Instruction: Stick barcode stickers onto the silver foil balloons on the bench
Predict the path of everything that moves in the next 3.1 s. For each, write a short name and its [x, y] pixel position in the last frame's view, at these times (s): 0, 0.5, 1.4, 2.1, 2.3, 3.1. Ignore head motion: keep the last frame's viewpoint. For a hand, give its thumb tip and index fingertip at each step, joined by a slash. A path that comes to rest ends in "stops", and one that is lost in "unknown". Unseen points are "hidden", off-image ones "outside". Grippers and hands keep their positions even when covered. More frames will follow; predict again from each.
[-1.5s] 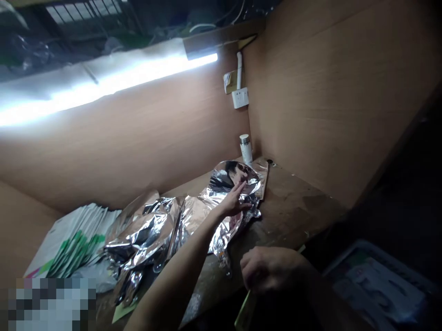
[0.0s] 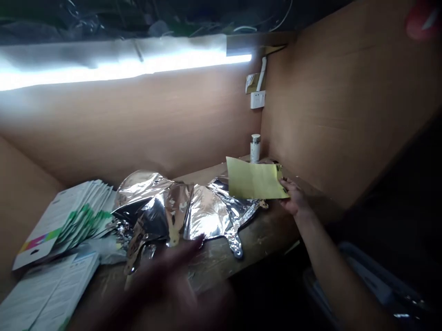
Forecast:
yellow barcode sticker sheet: [256, 179] [232, 266] [217, 277] [215, 282] [228, 275] [259, 258]
silver foil balloon: [220, 208] [220, 208] [220, 208] [220, 208] [220, 208] [227, 201]
right hand: [274, 178]/[275, 181] [237, 243]/[229, 243] [224, 261]/[214, 252] [223, 261]/[219, 263] [230, 230]/[232, 233] [258, 234]/[257, 234]

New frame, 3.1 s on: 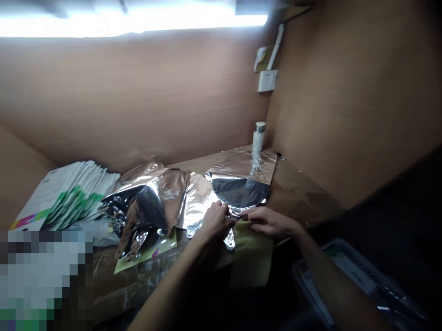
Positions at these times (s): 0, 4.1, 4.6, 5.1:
yellow barcode sticker sheet: [252, 255] [256, 181] [223, 239] [202, 251]
silver foil balloon: [224, 193] [140, 192] [143, 202] [143, 202]
left hand: [233, 220]/[228, 217] [178, 181]/[173, 176] [217, 212]/[220, 214] [196, 222]/[195, 228]
right hand: [253, 230]/[253, 230] [274, 175]/[270, 173] [231, 216]/[229, 212] [219, 228]/[209, 223]

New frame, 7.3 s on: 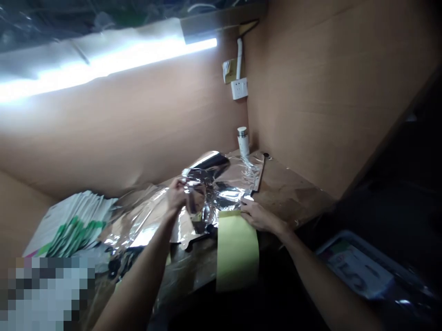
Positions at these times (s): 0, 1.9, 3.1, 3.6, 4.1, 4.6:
yellow barcode sticker sheet: [238, 250] [249, 179] [201, 227] [206, 236] [207, 258] [210, 273]
silver foil balloon: hidden [120, 215] [130, 224] stops
right hand: [243, 215]/[241, 221] [265, 180]/[267, 176] [217, 244]/[226, 232] [219, 234]/[224, 214] [211, 248]/[214, 245] [221, 240]/[217, 239]

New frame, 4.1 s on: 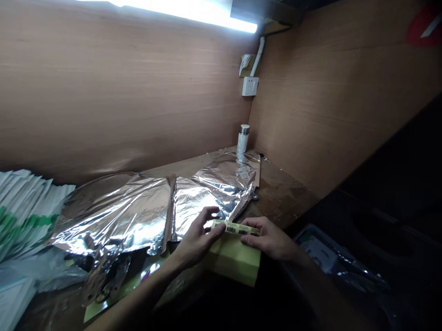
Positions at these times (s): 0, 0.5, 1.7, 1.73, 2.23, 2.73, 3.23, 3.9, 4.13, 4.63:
yellow barcode sticker sheet: [235, 251] [230, 268] hidden hidden hidden hidden [221, 247] [221, 254] [225, 263] [232, 310]
silver foil balloon: [214, 193] [214, 193] [211, 196] [212, 196] [204, 195] [118, 196] [120, 216] stops
left hand: [224, 227]/[220, 214] [223, 229]/[224, 232] [243, 283]/[241, 280] [243, 282]/[241, 280] [244, 283]/[241, 280] [246, 277]/[248, 273] [208, 217]/[212, 219] [211, 216]/[211, 229] [217, 228]/[219, 235] [238, 271]/[237, 266]
right hand: [241, 239]/[238, 237] [238, 233]/[232, 232] [227, 220]/[231, 210] [227, 222]/[230, 211] [219, 205]/[222, 207] [88, 227]/[71, 231] [213, 206]/[209, 207] [227, 226]/[221, 221] [236, 216]/[235, 218] [221, 224]/[226, 218]

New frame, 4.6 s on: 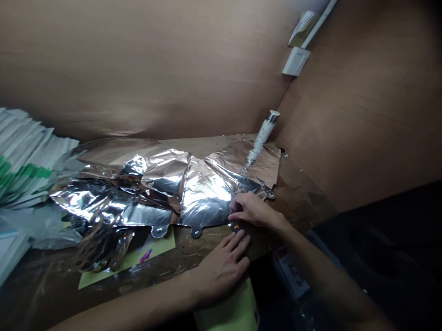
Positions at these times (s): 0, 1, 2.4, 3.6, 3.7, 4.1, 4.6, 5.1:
yellow barcode sticker sheet: [231, 308] [262, 272] [302, 264] [280, 225] [285, 232] [258, 261] [236, 270] [232, 313]
silver foil balloon: [227, 182] [232, 184] [238, 191] [139, 182] [125, 189] stops
left hand: [243, 270]/[242, 263] [246, 238]/[248, 238] [278, 179]/[260, 178] [114, 157]/[109, 144] [159, 165]/[158, 151] [249, 222]/[244, 234] [222, 231]/[219, 242] [208, 277]/[205, 296]
right hand: [230, 216]/[237, 211] [267, 253]/[258, 248] [305, 256]/[293, 249] [276, 201]/[271, 202] [287, 207]/[279, 209] [261, 231]/[256, 231] [233, 242]/[225, 238] [230, 216]/[235, 216]

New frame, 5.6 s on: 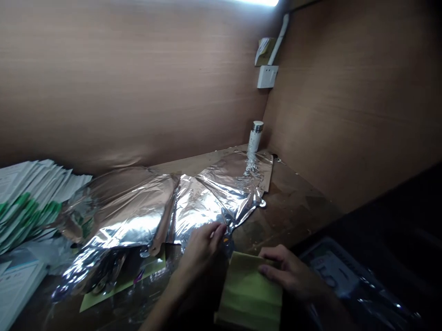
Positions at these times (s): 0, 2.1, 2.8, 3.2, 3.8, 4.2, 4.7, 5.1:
yellow barcode sticker sheet: [251, 291] [262, 229] [214, 280] [202, 286] [233, 300] [241, 281] [261, 254] [252, 242]
silver foil balloon: [215, 200] [122, 215] stops
silver foil balloon: hidden [220, 195] [220, 195] [220, 195] [214, 198] [216, 196] [225, 193] [230, 188]
left hand: [229, 228]/[229, 239] [66, 206]/[57, 204] [205, 243]/[205, 241] [197, 249]/[199, 248] [232, 275]/[236, 279] [236, 238]/[237, 232] [252, 190]/[244, 195] unknown
right hand: [258, 278]/[258, 282] [267, 201]/[271, 208] [232, 243]/[222, 239] [225, 255]/[213, 248] [220, 231]/[226, 228] [257, 260]/[258, 263] [277, 236]/[278, 241] [251, 216]/[252, 218]

